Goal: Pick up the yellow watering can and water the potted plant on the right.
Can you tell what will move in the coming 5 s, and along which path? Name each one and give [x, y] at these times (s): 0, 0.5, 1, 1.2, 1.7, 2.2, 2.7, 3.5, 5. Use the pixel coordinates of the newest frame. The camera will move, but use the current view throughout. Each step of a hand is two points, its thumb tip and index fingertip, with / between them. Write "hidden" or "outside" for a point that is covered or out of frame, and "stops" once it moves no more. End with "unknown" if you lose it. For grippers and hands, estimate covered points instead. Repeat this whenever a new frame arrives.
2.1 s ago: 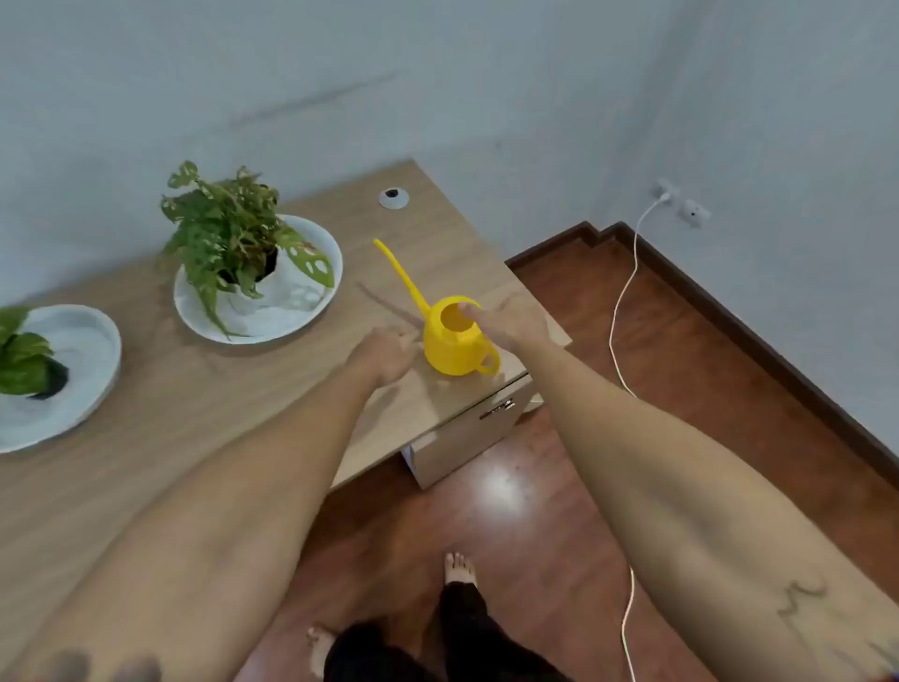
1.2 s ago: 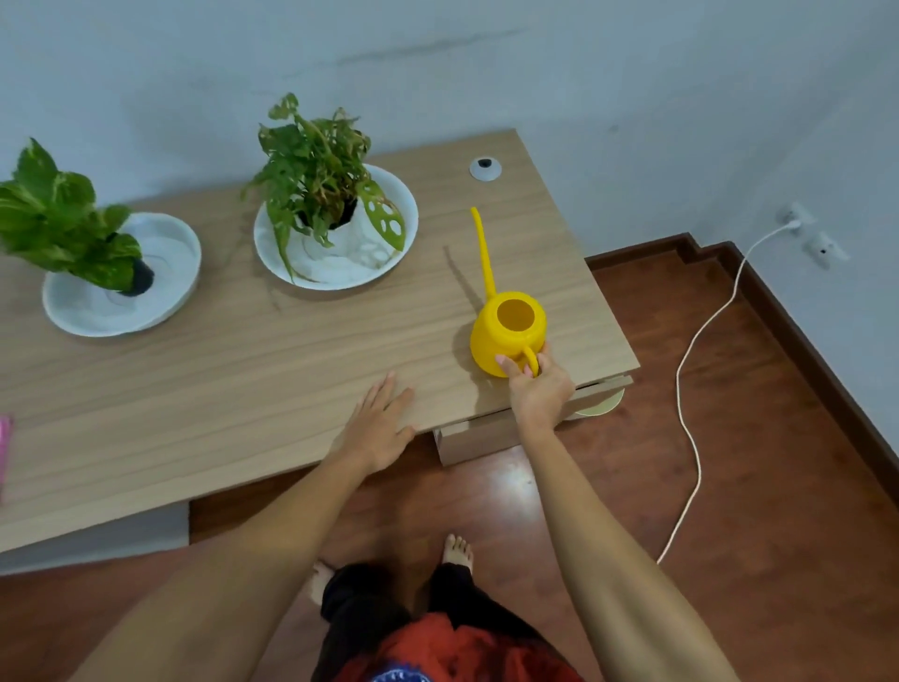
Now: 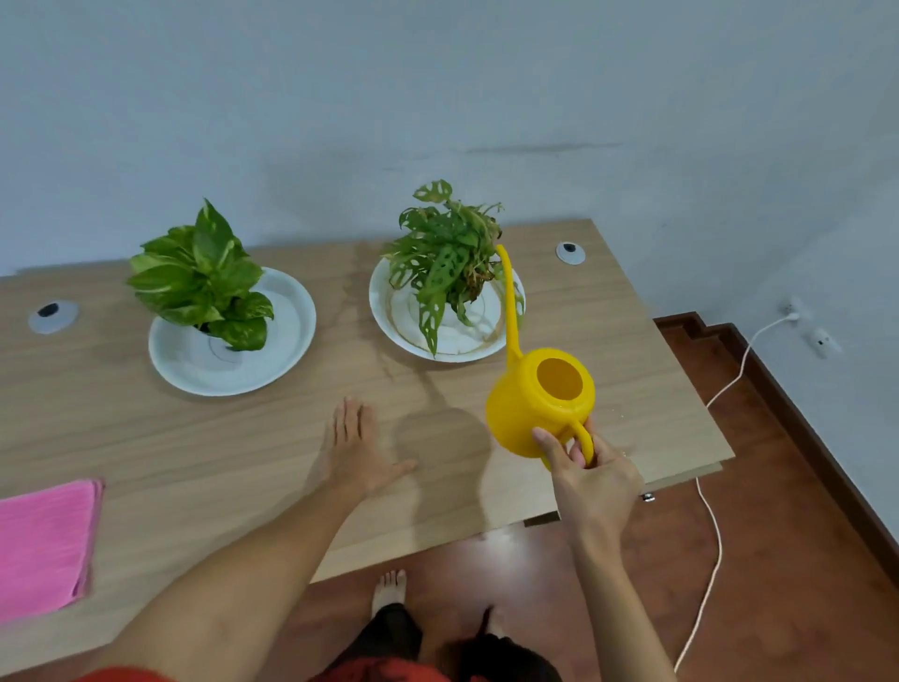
yellow watering can: [539, 402] [502, 387] [490, 380] [484, 375] [474, 364] [481, 340] [499, 334] [511, 370] [491, 407]
left hand: [417, 457]/[361, 400] [412, 480]/[354, 400] stops
right hand: [536, 430]/[557, 449] [506, 412]/[537, 445] [497, 402]/[531, 441] [494, 397]/[521, 430] [482, 384]/[516, 422] [487, 356]/[515, 390] [505, 349]/[531, 379] [513, 393]/[535, 418] [493, 434]/[515, 459]

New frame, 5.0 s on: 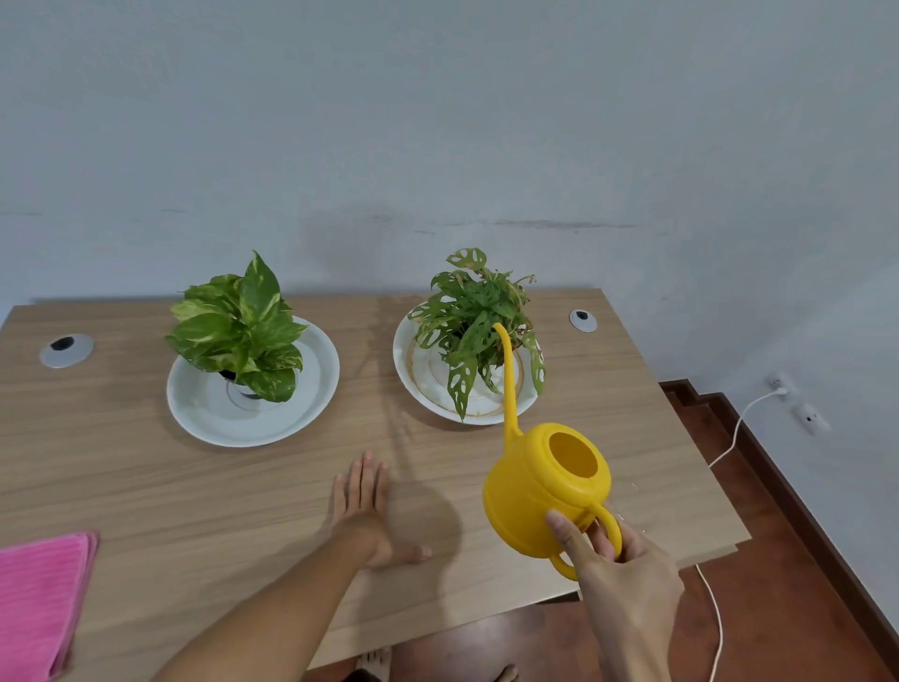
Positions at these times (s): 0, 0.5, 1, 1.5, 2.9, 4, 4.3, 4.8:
yellow watering can: [545, 488] [530, 463] [516, 426] [525, 394] [570, 416] [574, 460] [578, 467] [581, 477]
right hand: [544, 516]/[565, 544] [531, 484]/[553, 512] [517, 444]/[541, 470] [525, 406]/[550, 431] [573, 422]/[600, 447] [578, 476]/[600, 511] [581, 483]/[607, 522] [583, 493]/[606, 532]

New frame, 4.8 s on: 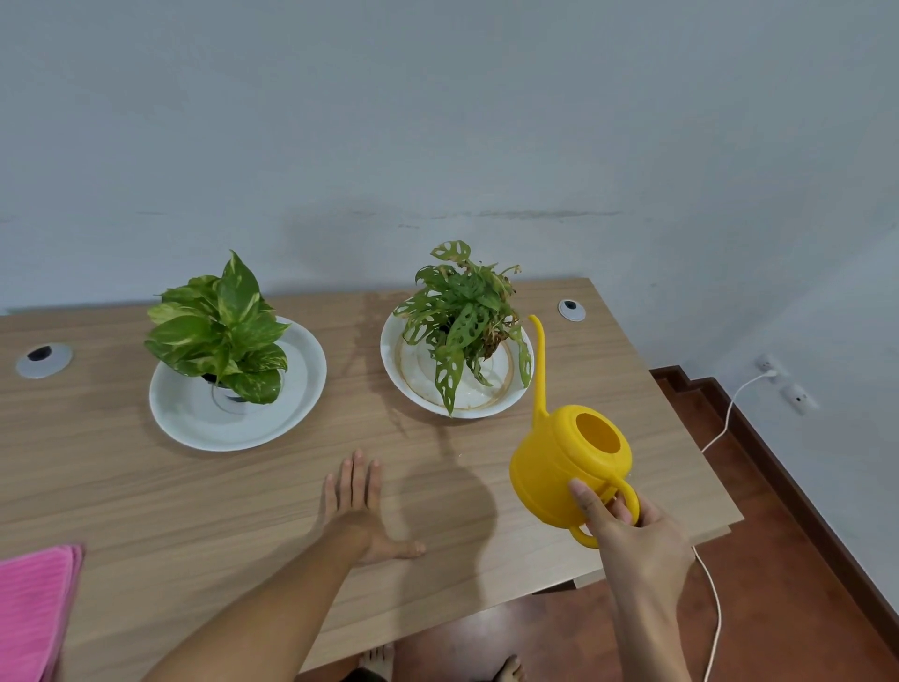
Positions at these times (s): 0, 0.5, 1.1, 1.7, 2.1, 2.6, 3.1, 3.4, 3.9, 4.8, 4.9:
yellow watering can: [569, 465] [571, 470] [551, 464] [521, 430] [513, 406] [509, 381] [524, 368] [538, 377] [563, 406] [570, 450] [567, 454]
right hand: [572, 480]/[596, 519] [574, 488]/[595, 521] [553, 486]/[579, 521] [522, 453]/[547, 476] [515, 422]/[541, 442] [512, 390]/[541, 408] [529, 373]/[561, 383] [542, 381]/[570, 394] [567, 411]/[593, 426] [571, 464]/[595, 491] [571, 470]/[593, 494]

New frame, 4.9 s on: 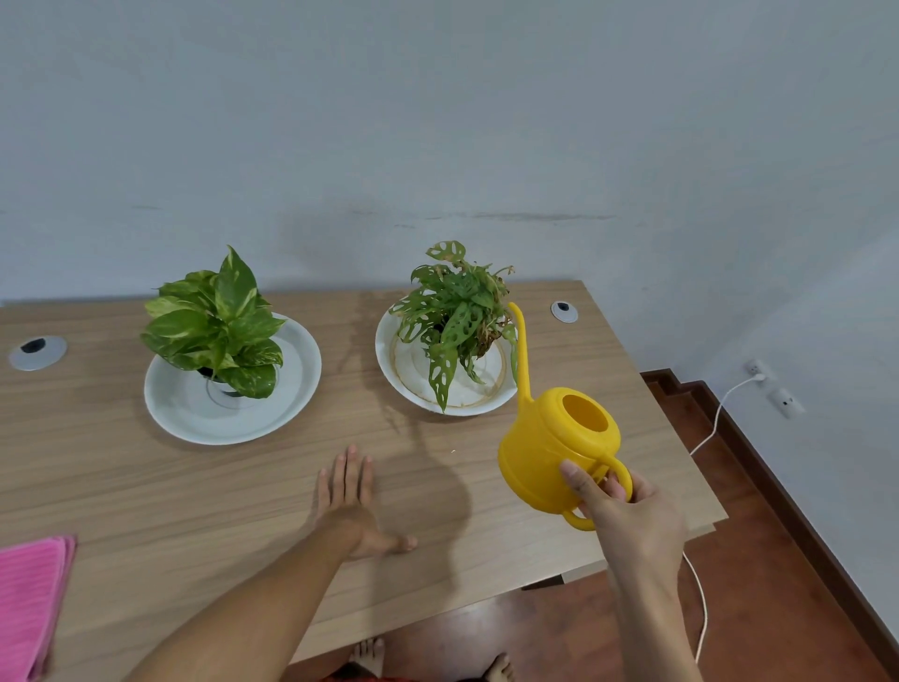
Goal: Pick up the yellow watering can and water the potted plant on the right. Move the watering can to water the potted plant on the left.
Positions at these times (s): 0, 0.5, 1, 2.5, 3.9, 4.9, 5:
yellow watering can: [556, 449] [545, 452] [524, 435] [522, 382] [307, 434] [310, 418] [307, 415]
left hand: [419, 544]/[358, 455] [420, 543]/[360, 455] [416, 542]/[360, 456] [415, 542]/[361, 454] [283, 552]/[184, 509] [291, 568]/[186, 511] [290, 568]/[186, 512]
right hand: [560, 464]/[580, 488] [550, 470]/[569, 489] [529, 456]/[549, 471] [523, 394]/[546, 417] [317, 455]/[380, 474] [313, 431]/[366, 443] [312, 429]/[361, 442]

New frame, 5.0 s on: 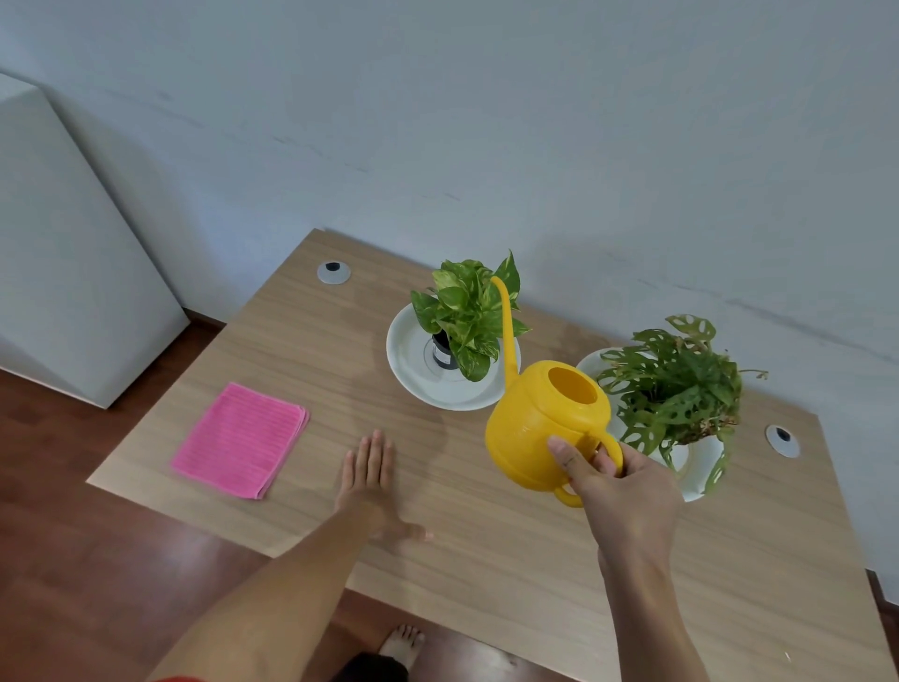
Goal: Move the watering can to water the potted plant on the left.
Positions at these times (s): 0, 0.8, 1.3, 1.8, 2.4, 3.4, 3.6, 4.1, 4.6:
yellow watering can: [546, 425] [532, 391] [522, 402] [535, 427] [544, 450] [566, 432] [559, 413] [546, 391] [541, 377]
right hand: [549, 439]/[580, 473] [532, 404]/[557, 419] [524, 417]/[550, 434] [538, 445]/[563, 463] [548, 468]/[577, 500] [569, 452]/[593, 466] [560, 428]/[590, 458] [545, 400]/[580, 437] [541, 384]/[571, 415]

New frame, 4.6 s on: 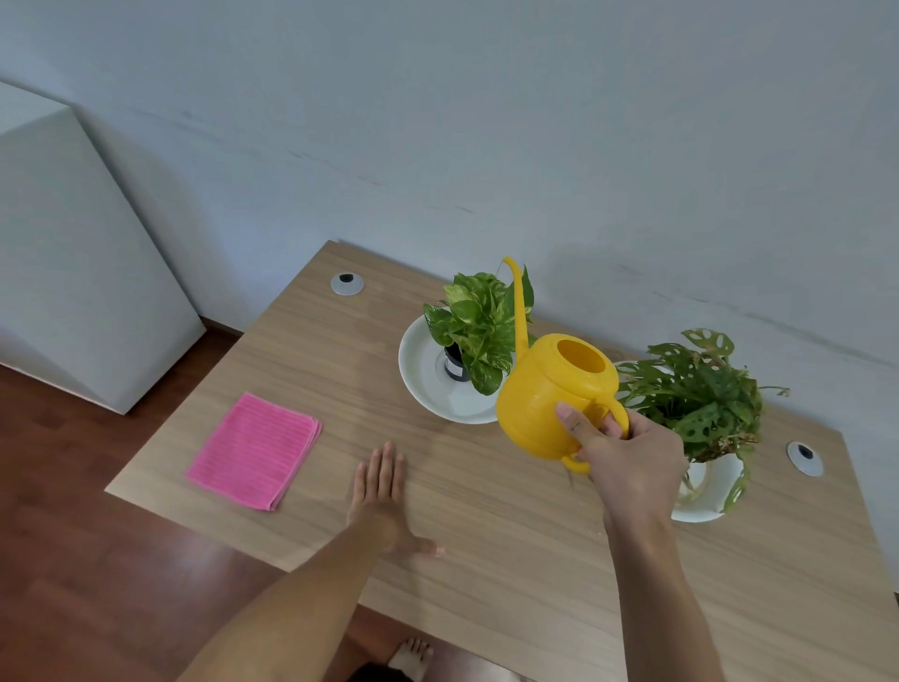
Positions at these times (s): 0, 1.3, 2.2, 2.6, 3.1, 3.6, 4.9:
yellow watering can: [555, 395] [565, 458] [573, 504] [577, 510] [558, 496] [531, 446] [583, 445]
right hand: [555, 403]/[585, 434] [569, 477]/[593, 497] [575, 530]/[597, 541] [577, 537]/[598, 548] [561, 524]/[583, 542] [536, 467]/[571, 496] [587, 458]/[618, 489]

